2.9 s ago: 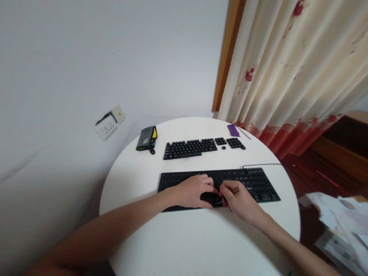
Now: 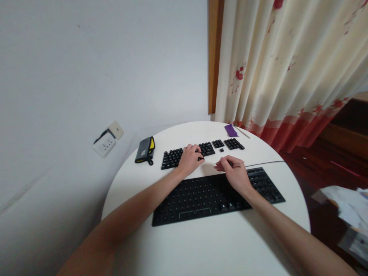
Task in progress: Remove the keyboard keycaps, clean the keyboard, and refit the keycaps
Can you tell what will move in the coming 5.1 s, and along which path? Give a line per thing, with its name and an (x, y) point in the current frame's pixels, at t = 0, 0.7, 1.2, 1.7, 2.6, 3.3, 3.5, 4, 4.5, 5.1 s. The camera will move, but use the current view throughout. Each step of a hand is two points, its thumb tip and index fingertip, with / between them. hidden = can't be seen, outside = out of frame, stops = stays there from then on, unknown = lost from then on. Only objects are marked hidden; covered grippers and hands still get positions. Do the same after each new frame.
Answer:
wire keycap puller: (228, 166) (229, 166) (234, 188) (238, 200) (238, 198) (224, 154) (220, 158) (226, 156) (238, 153) (238, 154)
black keycap: (223, 206) (223, 206) (223, 206) (223, 206) (223, 208) (211, 158) (208, 160) (214, 158) (210, 157) (204, 157)
left hand: (204, 160)/(203, 160) (202, 160)/(203, 153) (208, 163)/(209, 164) (208, 164)/(210, 166) (207, 165)/(209, 167) (211, 164)/(212, 156) (210, 163)/(212, 160) (215, 160)/(217, 156) (212, 159)/(211, 157) (208, 158)/(207, 158)
right hand: (220, 157)/(219, 165) (221, 157)/(220, 165) (228, 173)/(229, 186) (231, 188)/(232, 202) (227, 189)/(230, 203) (217, 147)/(219, 157) (215, 151)/(215, 159) (222, 149)/(221, 159) (234, 147)/(231, 154) (232, 148)/(230, 154)

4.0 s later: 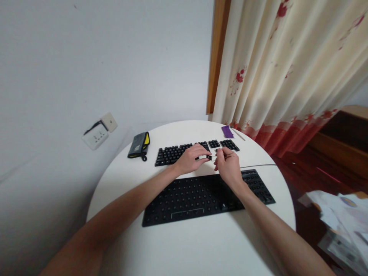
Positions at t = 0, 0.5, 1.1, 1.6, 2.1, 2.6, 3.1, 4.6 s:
wire keycap puller: (222, 156) (234, 153) (233, 155) (233, 154) (235, 155) (242, 197) (237, 199) (223, 155)
black keycap: (209, 157) (205, 156) (200, 156) (200, 155) (200, 157) hidden hidden hidden
black keycap: (224, 207) (224, 207) (224, 207) (224, 207) (224, 207) (224, 207) (223, 205) (210, 157)
left hand: (210, 159)/(213, 156) (207, 158)/(207, 156) (203, 157)/(202, 157) (202, 157)/(203, 153) (206, 156)/(207, 154) (208, 155)/(210, 157) (208, 155)/(209, 157) (212, 162)/(213, 157)
right hand: (218, 149)/(216, 158) (229, 147)/(226, 154) (228, 148)/(225, 155) (227, 148)/(225, 155) (227, 148)/(225, 156) (233, 186)/(234, 198) (229, 189)/(232, 201) (217, 147)/(216, 155)

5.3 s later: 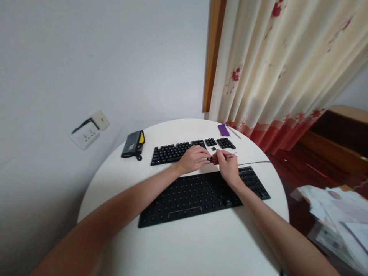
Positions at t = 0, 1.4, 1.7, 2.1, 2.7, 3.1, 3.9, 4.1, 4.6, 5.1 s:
wire keycap puller: (223, 157) (237, 153) (236, 153) (235, 153) (234, 153) (234, 153) (243, 187) (244, 195) (234, 196) (242, 193)
black keycap: (210, 159) (208, 152) (203, 154) (202, 154) (201, 154) (201, 154) hidden hidden hidden hidden
left hand: (210, 162)/(212, 159) (210, 154)/(211, 152) (207, 157)/(206, 155) (204, 157)/(204, 152) (203, 155)/(204, 148) (203, 155)/(203, 146) (206, 152)/(209, 151) stops
right hand: (217, 149)/(214, 157) (235, 143)/(227, 150) (233, 143)/(226, 151) (231, 144)/(225, 152) (231, 145)/(224, 153) (230, 145)/(223, 153) (236, 175)/(236, 188) (236, 183)/(238, 196) (226, 189)/(230, 201) (234, 183)/(235, 197)

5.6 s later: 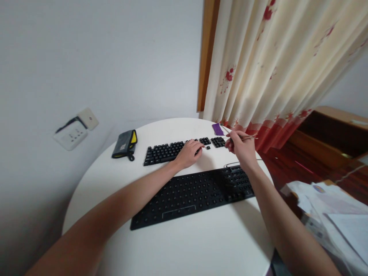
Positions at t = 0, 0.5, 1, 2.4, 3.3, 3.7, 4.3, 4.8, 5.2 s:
wire keycap puller: (240, 140) (219, 152) (219, 152) (225, 150) (225, 149) (225, 149) (225, 149) (225, 149) (231, 148)
black keycap: (226, 145) (207, 152) (208, 153) (201, 153) (200, 153) (201, 153) (201, 153) (201, 153) (199, 150)
left hand: (202, 150)/(205, 148) (208, 156)/(209, 150) (208, 156)/(209, 153) (204, 155)/(204, 155) (203, 155)/(202, 153) (204, 157)/(203, 150) (203, 154)/(202, 145) (203, 153)/(201, 144) (195, 143)/(199, 141)
right hand: (230, 133)/(227, 139) (211, 150)/(209, 152) (210, 148)/(209, 152) (219, 145)/(215, 147) (219, 145)/(215, 147) (219, 145)/(215, 148) (219, 144)/(216, 147) (219, 145)/(215, 147) (230, 139)/(219, 146)

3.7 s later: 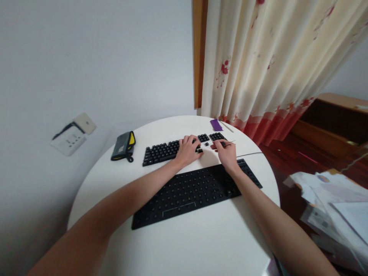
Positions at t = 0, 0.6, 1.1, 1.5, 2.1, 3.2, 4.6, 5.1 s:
wire keycap puller: (222, 144) (222, 144) (222, 144) (228, 143) (236, 142) (237, 188) (220, 149) (220, 150)
black keycap: (228, 192) (228, 192) (228, 192) (228, 192) hidden hidden (207, 150) (209, 151)
left hand: (203, 153)/(201, 147) (201, 151)/(199, 142) (201, 150)/(199, 141) (191, 141)/(196, 138) (199, 156)/(203, 158) (200, 157)/(204, 160) (208, 154)/(209, 150) (208, 154)/(209, 152)
right hand: (216, 141)/(212, 144) (216, 140)/(213, 143) (216, 140)/(213, 143) (226, 134)/(216, 142) (231, 135)/(229, 142) (228, 182)/(234, 192) (213, 144)/(210, 147) (212, 146)/(209, 149)

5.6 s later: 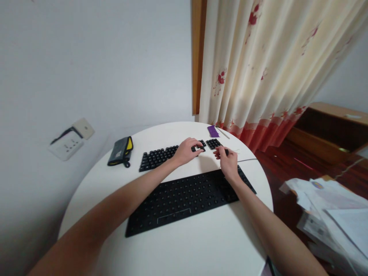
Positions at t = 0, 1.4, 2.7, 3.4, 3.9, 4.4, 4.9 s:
wire keycap puller: (225, 152) (230, 150) (235, 190) (248, 172) (220, 145) (221, 148) (225, 147)
black keycap: hidden hidden hidden (232, 179) (209, 148) (210, 151) (207, 154)
left hand: (203, 152)/(203, 149) (203, 154)/(201, 155) (204, 151)/(205, 154) (207, 149)/(210, 149) (210, 151)/(211, 146) (212, 154)/(213, 150) (210, 157)/(209, 154)
right hand: (220, 146)/(215, 150) (226, 144)/(220, 148) (226, 187)/(231, 195) (236, 163)/(237, 174) (213, 141)/(212, 145) (214, 144)/(211, 147) (220, 143)/(216, 147)

